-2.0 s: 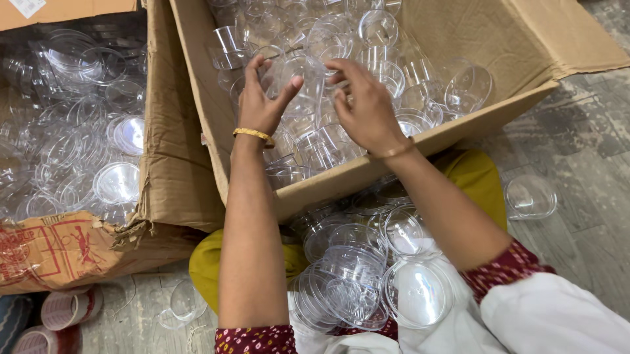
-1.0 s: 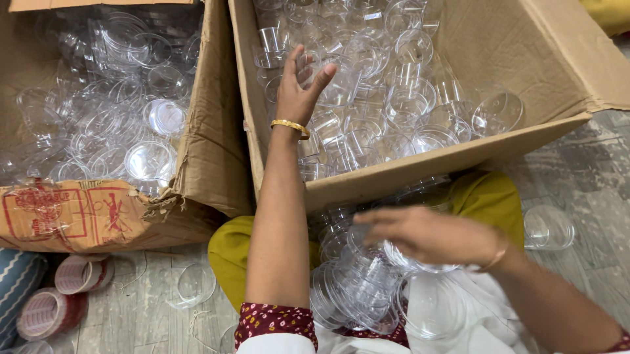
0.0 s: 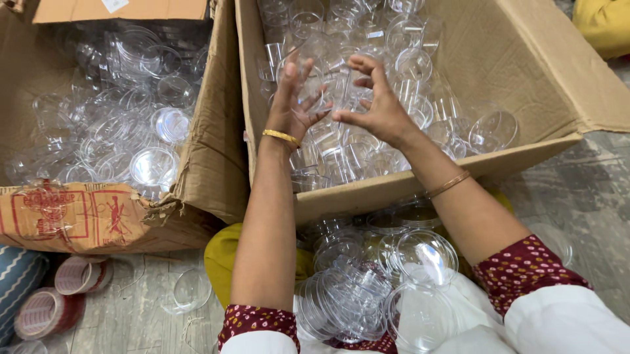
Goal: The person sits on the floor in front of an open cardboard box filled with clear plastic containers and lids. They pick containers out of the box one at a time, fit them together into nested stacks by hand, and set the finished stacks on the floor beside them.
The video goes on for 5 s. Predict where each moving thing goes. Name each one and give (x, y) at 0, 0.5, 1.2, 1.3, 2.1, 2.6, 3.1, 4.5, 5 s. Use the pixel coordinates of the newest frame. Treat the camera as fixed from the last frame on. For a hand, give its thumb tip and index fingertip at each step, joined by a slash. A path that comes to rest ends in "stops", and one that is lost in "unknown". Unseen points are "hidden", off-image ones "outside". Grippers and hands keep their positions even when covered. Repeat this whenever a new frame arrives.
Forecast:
clear plastic container: (320, 90) (323, 96) (326, 104) (326, 102) (326, 97) (323, 107) (325, 97) (328, 112) (321, 115)
clear round lid: (345, 88) (348, 87) (341, 99) (341, 98) (352, 87) (353, 94) (346, 91) (346, 108) (335, 111)
left hand: (289, 72)/(294, 56) (312, 85)/(315, 72) (316, 81)/(322, 88) (317, 79)/(323, 88) (314, 82)/(311, 74) (306, 88)/(309, 94) (311, 79)/(320, 88) (307, 90)/(319, 99) (310, 92)/(320, 103)
right hand: (334, 119)/(351, 66) (337, 116)/(344, 50) (335, 132)/(338, 70) (337, 129)/(341, 67) (340, 114)/(358, 49) (341, 128)/(352, 67) (335, 124)/(346, 56) (340, 145)/(351, 70) (334, 152)/(334, 83)

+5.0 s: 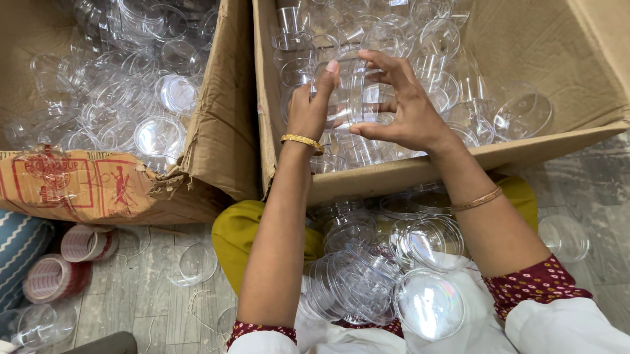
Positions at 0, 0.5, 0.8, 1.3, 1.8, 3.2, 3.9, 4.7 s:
clear plastic container: (341, 93) (349, 90) (354, 81) (353, 89) (357, 93) (568, 233) (576, 233) (589, 235)
clear round lid: (358, 90) (372, 85) (385, 74) (377, 84) (379, 88) (578, 232) (585, 233) (600, 233)
clear plastic container: hidden hidden hidden hidden hidden hidden (404, 98) (332, 63)
left hand: (330, 67)/(338, 80) (334, 70)/(329, 52) (343, 73)/(333, 57) (349, 78)/(338, 61) (345, 78)/(345, 70) (340, 93)/(344, 80) (350, 102)/(350, 89) (305, 43)/(279, 25)
right hand: (353, 136)/(360, 58) (364, 125)/(383, 40) (370, 126)/(390, 39) (365, 132)/(379, 51) (366, 137)/(378, 55) (541, 245)/(594, 215) (414, 115)/(419, 110) (341, 251)/(344, 225)

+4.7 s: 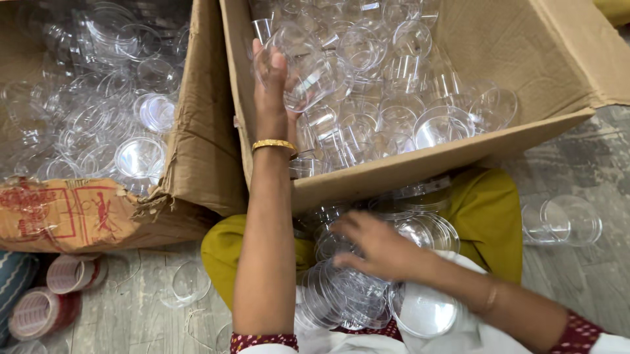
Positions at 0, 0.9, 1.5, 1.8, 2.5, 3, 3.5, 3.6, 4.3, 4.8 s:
clear plastic container: (307, 75) (308, 85) (318, 91) (317, 98) (328, 102) (600, 202) (586, 213) (583, 212) (593, 216) (593, 216)
clear round lid: (345, 244) (359, 212) (350, 84) (338, 96) (342, 99) (617, 197) (596, 210) (594, 210) (604, 215) (604, 215)
clear plastic container: hidden hidden hidden hidden hidden (322, 120) (336, 105) (329, 84) (306, 84) (334, 111)
clear round lid: hidden hidden hidden hidden hidden hidden hidden hidden (412, 169) (366, 114)
left hand: (277, 60)/(252, 41) (274, 66)/(267, 48) (308, 69)/(306, 61) (319, 69)/(321, 68) (320, 77)/(319, 72) (343, 149)/(338, 123) (348, 126)/(333, 94) (343, 97)/(324, 72) (272, 84)/(267, 51) (339, 111)/(315, 68)
right hand: (332, 255)/(334, 229) (393, 194)/(382, 179) (343, 117)/(375, 37) (336, 133)/(347, 56) (334, 133)/(342, 49) (582, 221)/outside (561, 230)/(604, 190) (560, 231)/(604, 189) (438, 170)/(438, 133) (352, 153)/(359, 86)

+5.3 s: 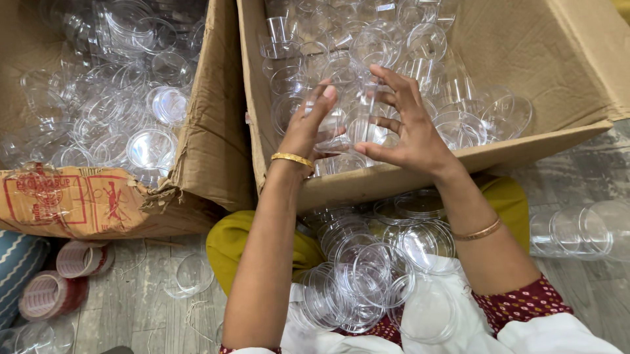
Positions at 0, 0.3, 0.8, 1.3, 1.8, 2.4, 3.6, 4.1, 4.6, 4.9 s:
clear plastic container: (340, 116) (337, 119) (339, 129) (327, 146) (325, 148) (523, 89) outside outside stops
clear round lid: (366, 112) (360, 116) (367, 128) (351, 143) (345, 146) (569, 93) outside outside outside outside
clear plastic container: hidden hidden hidden hidden hidden hidden (309, 149) (309, 149) (310, 147) (322, 91)
left hand: (326, 93)/(326, 83) (332, 95)/(333, 87) (355, 142)/(343, 85) (343, 172)/(341, 96) (340, 174)/(338, 102) (356, 90)/(343, 58) (312, 169)/(313, 137) (310, 164)/(304, 134) (317, 154)/(309, 123) (330, 94)/(318, 68)
right hand: (356, 151)/(373, 70) (354, 154)/(365, 77) (368, 170)/(357, 91) (360, 193)/(345, 110) (353, 194)/(340, 107) (491, 139)/(563, 61) (603, 249)/outside (593, 252)/outside (574, 252)/outside (578, 238)/outside

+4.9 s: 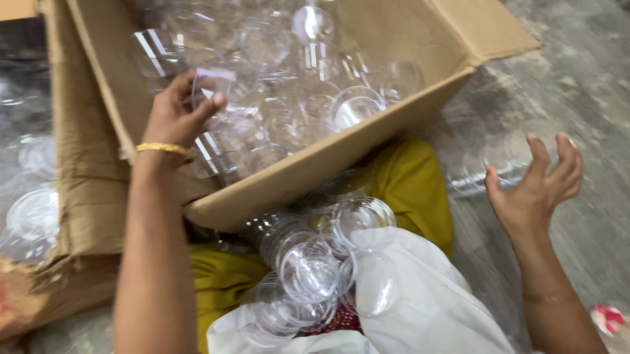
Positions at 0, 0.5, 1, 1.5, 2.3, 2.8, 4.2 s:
clear plastic container: (215, 96) (199, 90) (233, 94) (219, 87) (228, 108) (234, 113) (560, 134)
clear round lid: hidden (329, 205) (244, 60) (240, 77) (245, 101) (252, 106) (573, 129)
left hand: (221, 98)/(205, 73) (164, 81)/(142, 65) (247, 118)/(196, 57) (205, 89)/(177, 60) (217, 95)/(203, 69) (221, 99)/(215, 74) (260, 138)/(256, 125)
right hand: (485, 171)/(521, 140) (332, 236)/(312, 203) (273, 56)/(264, 46) (250, 119)/(248, 70) (251, 145)/(235, 63) (258, 148)/(239, 68) (532, 154)/(572, 116)

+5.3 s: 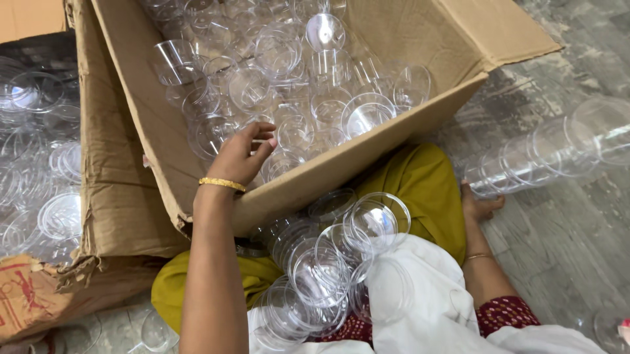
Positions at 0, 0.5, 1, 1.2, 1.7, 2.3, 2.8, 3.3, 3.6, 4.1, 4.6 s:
clear plastic container: (499, 170) (533, 135) (553, 36) outside outside hidden hidden hidden hidden hidden hidden
clear lidded plastic container: (480, 178) (514, 144) (534, 52) (543, 15) (543, 15) hidden hidden hidden hidden hidden hidden
clear plastic container: (525, 160) (557, 126) (574, 19) outside outside hidden hidden hidden hidden hidden hidden
clear plastic container: (558, 148) (580, 117) hidden hidden hidden hidden hidden hidden hidden hidden hidden
clear plastic container: hidden hidden hidden hidden hidden (234, 145) (228, 146) (240, 108) (249, 112) (241, 127) (235, 128)
clear round lid: hidden hidden hidden hidden hidden (348, 225) (351, 225) (349, 67) (290, 90) (264, 122) (257, 115)
left hand: (274, 141)/(272, 128) (277, 147)/(272, 132) (271, 166)/(266, 151) (271, 170)/(265, 153) (272, 174)/(267, 154) (241, 150)/(229, 120) (239, 139)/(210, 113) (241, 102)/(201, 87) (225, 97)/(226, 101) (226, 116)/(214, 97) (208, 110)/(212, 102)
right hand: (462, 174)/(516, 189) (500, 150)/(537, 154) (519, 83)/(523, 73) (515, 59)/(514, 53) (470, 148)/(465, 141) (343, 237)/(336, 193) (368, 217)/(347, 201) (359, 61)/(357, 29) (287, 98)/(293, 64) (262, 139)/(258, 102) (253, 131)/(249, 90)

